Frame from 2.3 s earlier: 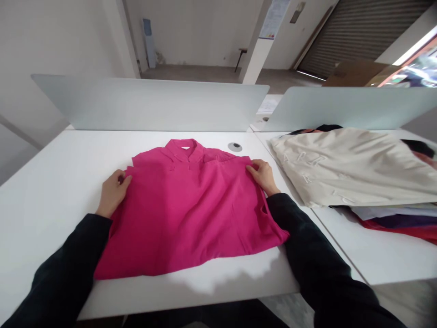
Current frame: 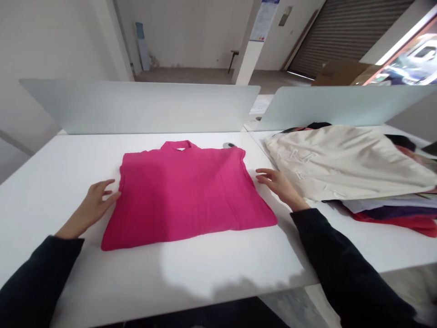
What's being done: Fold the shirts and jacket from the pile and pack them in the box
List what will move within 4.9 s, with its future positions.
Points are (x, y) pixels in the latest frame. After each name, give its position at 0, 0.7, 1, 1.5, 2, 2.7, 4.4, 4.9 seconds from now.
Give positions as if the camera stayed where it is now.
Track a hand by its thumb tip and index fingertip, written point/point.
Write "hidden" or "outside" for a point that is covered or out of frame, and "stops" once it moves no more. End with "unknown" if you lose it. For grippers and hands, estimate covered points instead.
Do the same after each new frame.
pink collared shirt: (186, 195) (196, 211) (200, 217) (176, 210) (153, 213) (159, 208) outside outside
left hand: (119, 191)/(115, 181) (204, 286)/(202, 237) (215, 300)/(206, 236) (198, 297)/(181, 234) (144, 247)/(159, 237) (107, 257)/(122, 241) unknown
right hand: (257, 177)/(254, 173) (256, 211)/(251, 202) (268, 215)/(262, 210) (183, 187)/(191, 154) (163, 164)/(163, 161) (170, 165)/(171, 158) outside outside

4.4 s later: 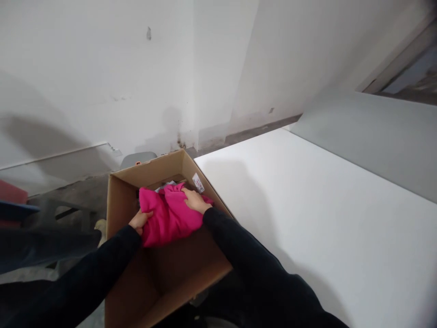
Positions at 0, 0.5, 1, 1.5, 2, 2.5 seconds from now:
pink collared shirt: (169, 215) (170, 201) hidden hidden hidden hidden
right hand: (188, 199)/(181, 190) (194, 204)/(189, 204) (268, 230)/(264, 236) outside unknown

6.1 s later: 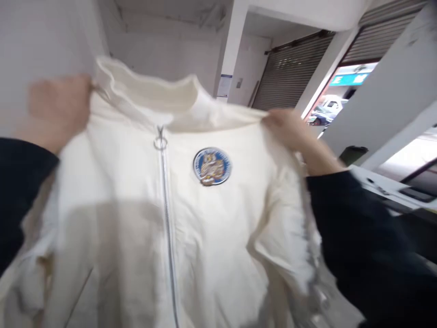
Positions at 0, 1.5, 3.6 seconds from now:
cream zip-up jacket: (174, 214) (172, 224) (162, 227)
left hand: (101, 113)/(93, 112) (119, 185)/(117, 180) (170, 295)/(186, 267)
right hand: (265, 122)/(262, 128) (255, 198)/(251, 196) (225, 140)/(221, 141)

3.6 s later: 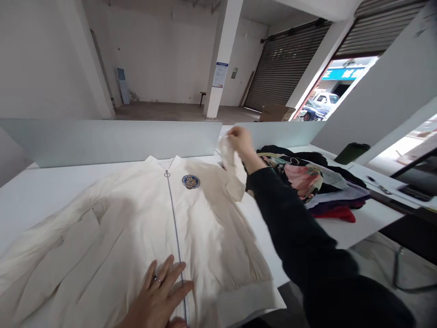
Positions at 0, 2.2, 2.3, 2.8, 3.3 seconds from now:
cream zip-up jacket: (160, 244) (165, 246) (166, 245) (171, 242) (172, 247)
left hand: (173, 319)/(190, 286) (35, 130)/(31, 121) (94, 127)/(82, 119) (152, 209)/(148, 188) (131, 224)/(128, 206)
right hand: (231, 135)/(225, 136) (180, 195)/(177, 192) (188, 187)/(182, 186) (192, 187)/(196, 175) (204, 190)/(199, 175)

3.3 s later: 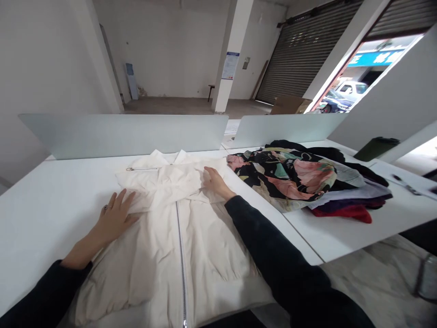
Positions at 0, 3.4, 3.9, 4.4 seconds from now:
cream zip-up jacket: (174, 235) (188, 236) (195, 221) (179, 186)
right hand: (206, 182)/(202, 168) (283, 278)/(263, 268) (312, 208)/(295, 216) (222, 153)/(225, 159)

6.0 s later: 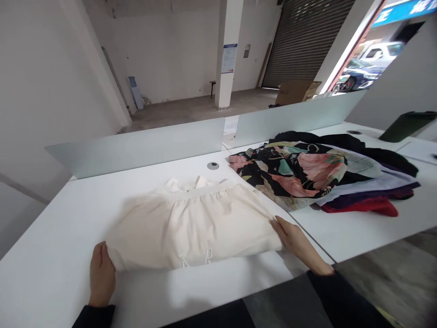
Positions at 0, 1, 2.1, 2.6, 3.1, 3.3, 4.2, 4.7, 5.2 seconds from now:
cream zip-up jacket: (195, 228) (202, 236) (208, 234) (163, 245) (157, 245) (159, 246) (162, 263) (164, 264) (134, 304)
left hand: (105, 247)/(111, 248) (141, 198)/(138, 196) (202, 259)/(206, 239) (189, 284)/(194, 282) (129, 279)/(149, 275) (134, 269)/(140, 268) (128, 270)/(130, 267) (136, 272)/(129, 264) (87, 320)/(83, 295)
right hand: (271, 221)/(274, 229) (251, 190)/(249, 190) (262, 212)/(247, 197) (133, 224)/(138, 219) (161, 209)/(156, 200) (167, 215)/(163, 204) (185, 226)/(182, 206) (191, 225)/(182, 217) (162, 244)/(155, 233)

